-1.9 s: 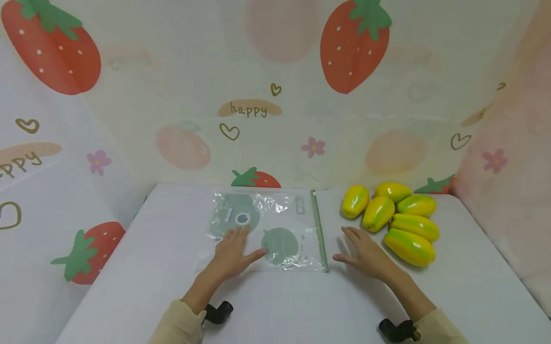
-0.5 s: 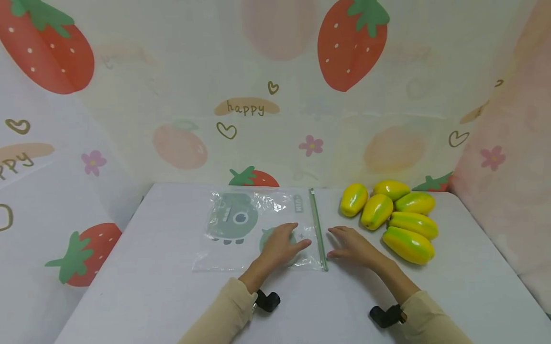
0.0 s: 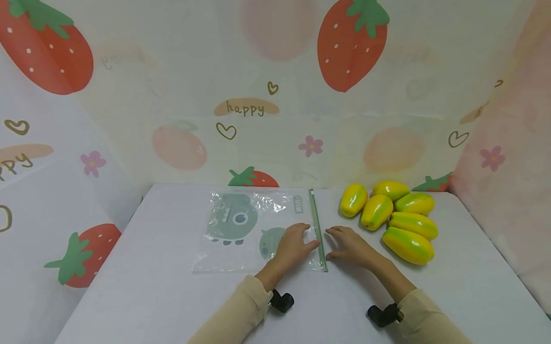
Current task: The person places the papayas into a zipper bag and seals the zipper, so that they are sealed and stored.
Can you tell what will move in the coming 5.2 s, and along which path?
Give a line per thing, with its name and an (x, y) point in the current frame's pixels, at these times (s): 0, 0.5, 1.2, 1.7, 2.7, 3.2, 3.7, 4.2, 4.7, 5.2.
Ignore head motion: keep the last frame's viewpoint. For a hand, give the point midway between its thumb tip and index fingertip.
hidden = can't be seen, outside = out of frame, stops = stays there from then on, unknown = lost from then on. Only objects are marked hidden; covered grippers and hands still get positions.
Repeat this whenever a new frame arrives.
left hand: (309, 230) (312, 230) (309, 229) (309, 234) (306, 237) (303, 239) (302, 242) stops
right hand: (319, 239) (317, 238) (313, 239) (313, 240) (313, 240) (312, 240) (312, 240) (315, 234) (331, 226) (357, 225)

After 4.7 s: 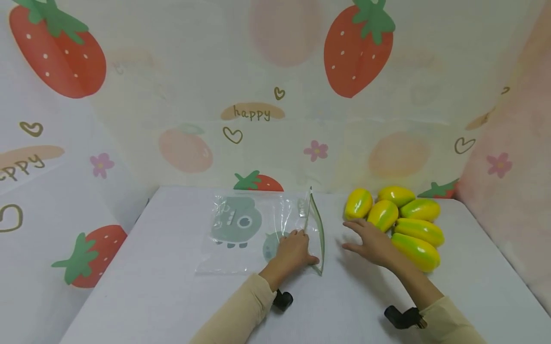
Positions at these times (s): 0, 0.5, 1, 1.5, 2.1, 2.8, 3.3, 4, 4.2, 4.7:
right hand: (335, 230) (361, 230) (388, 231) (396, 240) (398, 245) (398, 246) (398, 246) (399, 245) (400, 245) (395, 245)

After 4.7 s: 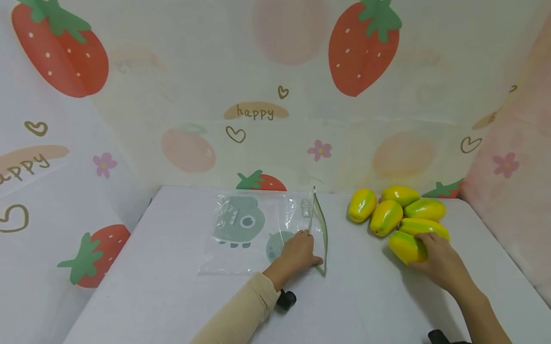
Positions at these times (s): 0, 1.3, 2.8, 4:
yellow-green papaya: (412, 249) (369, 227) (327, 215) (324, 218)
right hand: (399, 246) (360, 219) (321, 207) (319, 210)

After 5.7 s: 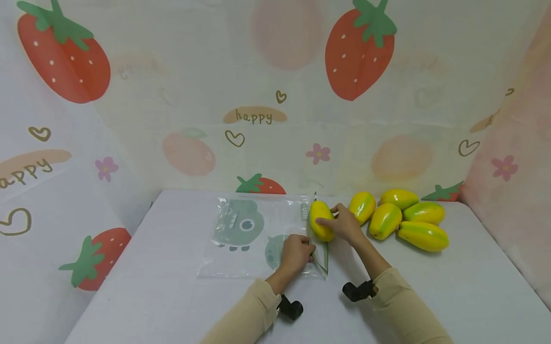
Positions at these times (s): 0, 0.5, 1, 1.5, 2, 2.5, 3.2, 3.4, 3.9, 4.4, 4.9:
yellow-green papaya: (322, 221) (322, 222) (322, 222) (322, 225) (315, 218) (311, 220) (300, 214) (299, 212) (289, 214) stops
left hand: (307, 239) (308, 237) (308, 230) stops
right hand: (319, 214) (318, 214) (318, 213) (318, 215) (313, 209) (310, 214) (305, 212) (304, 212) (304, 214) (313, 211) (323, 208)

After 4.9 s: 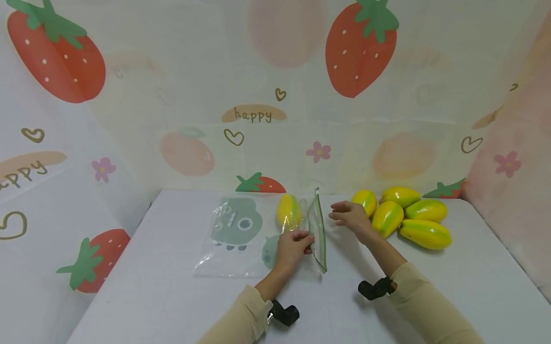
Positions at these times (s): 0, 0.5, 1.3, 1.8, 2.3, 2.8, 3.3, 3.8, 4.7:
right hand: (324, 207) (339, 205) (365, 204) (380, 208) (389, 212) (399, 217) (408, 226) stops

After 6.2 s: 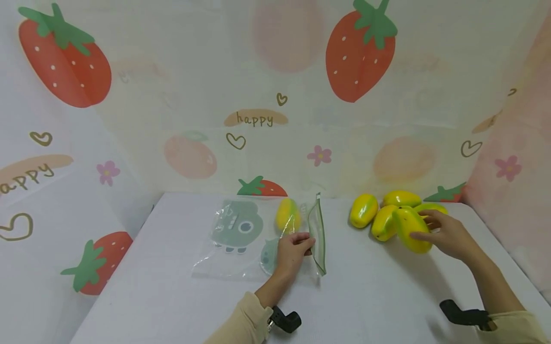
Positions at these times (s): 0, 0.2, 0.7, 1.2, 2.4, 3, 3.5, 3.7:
yellow-green papaya: (412, 230) (406, 229) (393, 226) (375, 221) (332, 222) (320, 228) (312, 223) (310, 224)
right hand: (401, 221) (395, 220) (382, 215) (364, 211) (325, 212) (313, 217) stops

